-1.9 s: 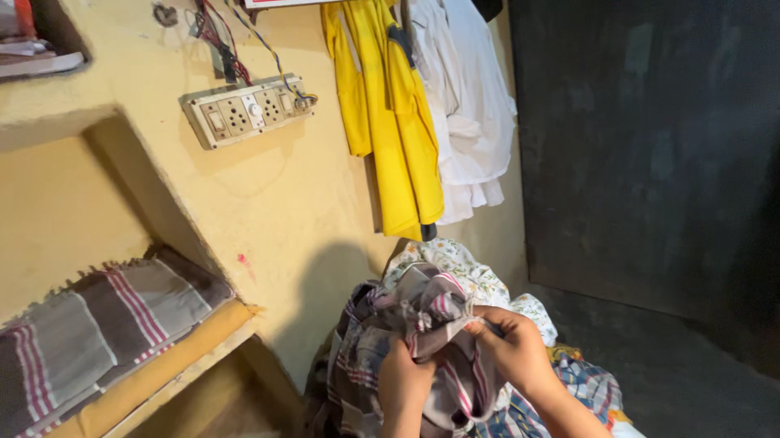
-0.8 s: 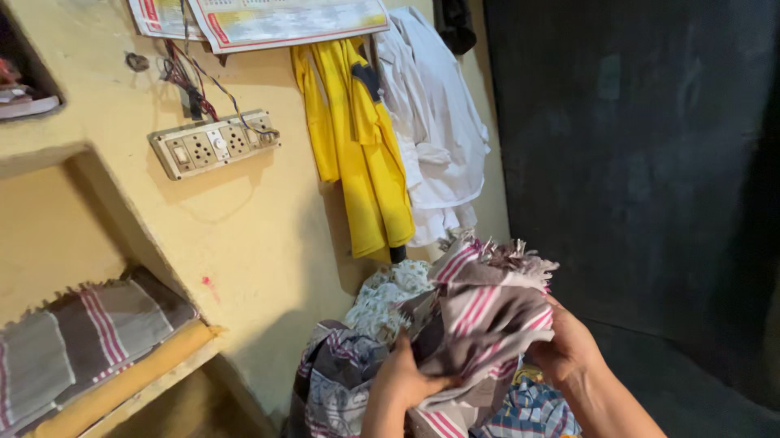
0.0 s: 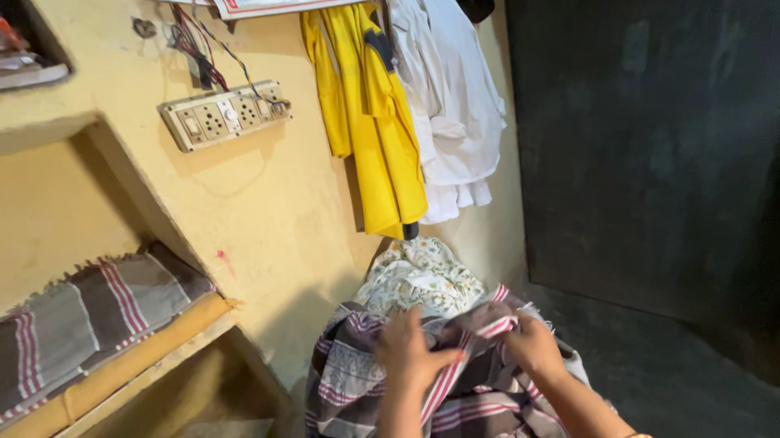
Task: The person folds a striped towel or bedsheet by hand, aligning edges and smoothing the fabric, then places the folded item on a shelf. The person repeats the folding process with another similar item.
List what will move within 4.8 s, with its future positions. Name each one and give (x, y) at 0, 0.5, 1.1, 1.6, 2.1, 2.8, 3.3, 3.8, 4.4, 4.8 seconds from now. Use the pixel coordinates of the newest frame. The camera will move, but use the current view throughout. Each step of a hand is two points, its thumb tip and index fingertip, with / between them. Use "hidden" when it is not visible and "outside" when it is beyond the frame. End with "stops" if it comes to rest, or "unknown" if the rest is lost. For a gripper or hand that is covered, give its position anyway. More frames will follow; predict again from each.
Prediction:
grey-brown sheet with pink stripes: (457, 377) (453, 376) (458, 340) (493, 325) (500, 275) (548, 355) (567, 376) (578, 380) (596, 388) (619, 397)
left hand: (461, 357)/(414, 307) (379, 365)/(362, 364) (526, 326)/(487, 278) (389, 394)/(365, 381) (376, 236)/(357, 215) (506, 277)/(495, 254) (533, 304)/(528, 302) (559, 289)/(543, 295) (634, 325)/(607, 324) (619, 328)/(613, 328)
right hand: (505, 335)/(502, 323) (489, 352)/(497, 328) (504, 331)/(498, 313) (526, 278)/(511, 267) (605, 214)/(609, 186) (538, 306)/(537, 290) (565, 288)/(557, 267) (587, 282)/(588, 266) (638, 308)/(638, 297) (658, 344)/(663, 339)

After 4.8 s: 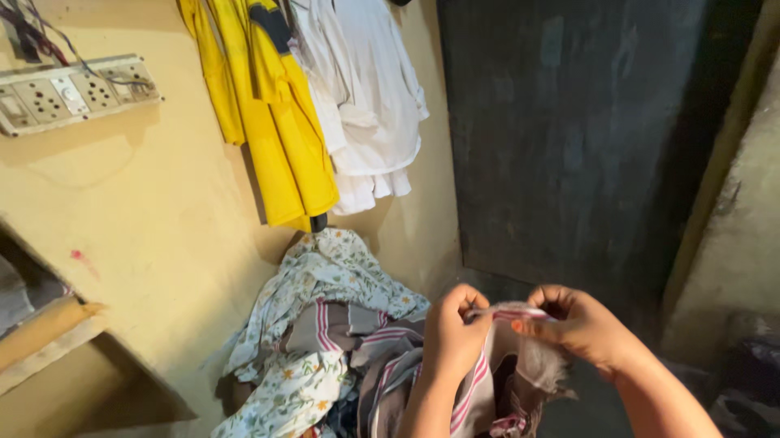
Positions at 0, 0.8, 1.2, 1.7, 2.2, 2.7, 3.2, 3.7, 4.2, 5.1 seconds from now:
grey-brown sheet with pink stripes: (481, 377) (494, 369) (525, 363) (547, 365) (554, 352) (535, 385) (565, 350) (576, 353) (578, 364) (586, 376)
left hand: (487, 311)/(481, 310) (482, 331)/(489, 328) (516, 320)/(501, 323) (469, 331)/(465, 331) (465, 283)/(462, 280) (505, 290)/(495, 284) (490, 325)/(473, 322) (486, 300)/(473, 307) (557, 294)/(536, 296) (577, 285)/(569, 277)
right hand: (520, 324)/(527, 319) (546, 292)/(541, 290) (595, 251)/(588, 246) (671, 216)/(672, 209) (671, 206)/(673, 204) (505, 301)/(504, 307) (652, 202)/(645, 209) (695, 204)/(695, 209) (603, 239)/(607, 259) (568, 311)/(571, 291)

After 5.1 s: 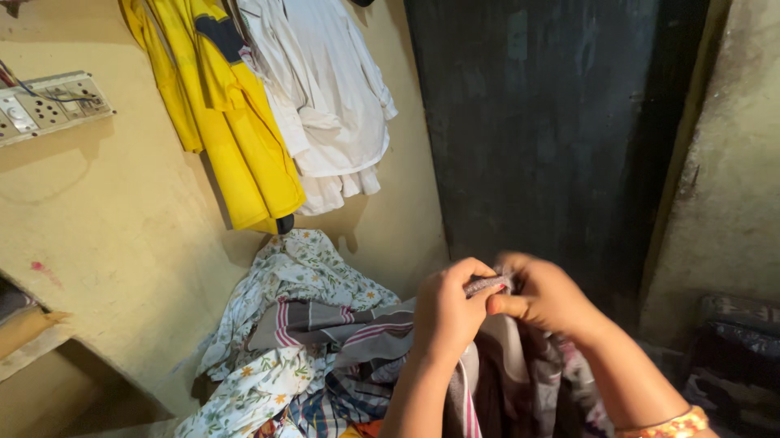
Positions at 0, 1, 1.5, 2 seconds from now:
grey-brown sheet with pink stripes: (500, 365) (506, 351) (489, 345) (553, 340)
left hand: (489, 280)/(484, 273) (407, 286)/(405, 267) (465, 275)/(458, 275) (434, 342)/(424, 328)
right hand: (486, 305)/(493, 286) (601, 216)/(599, 213) (500, 247)/(496, 246) (726, 187)/(725, 189)

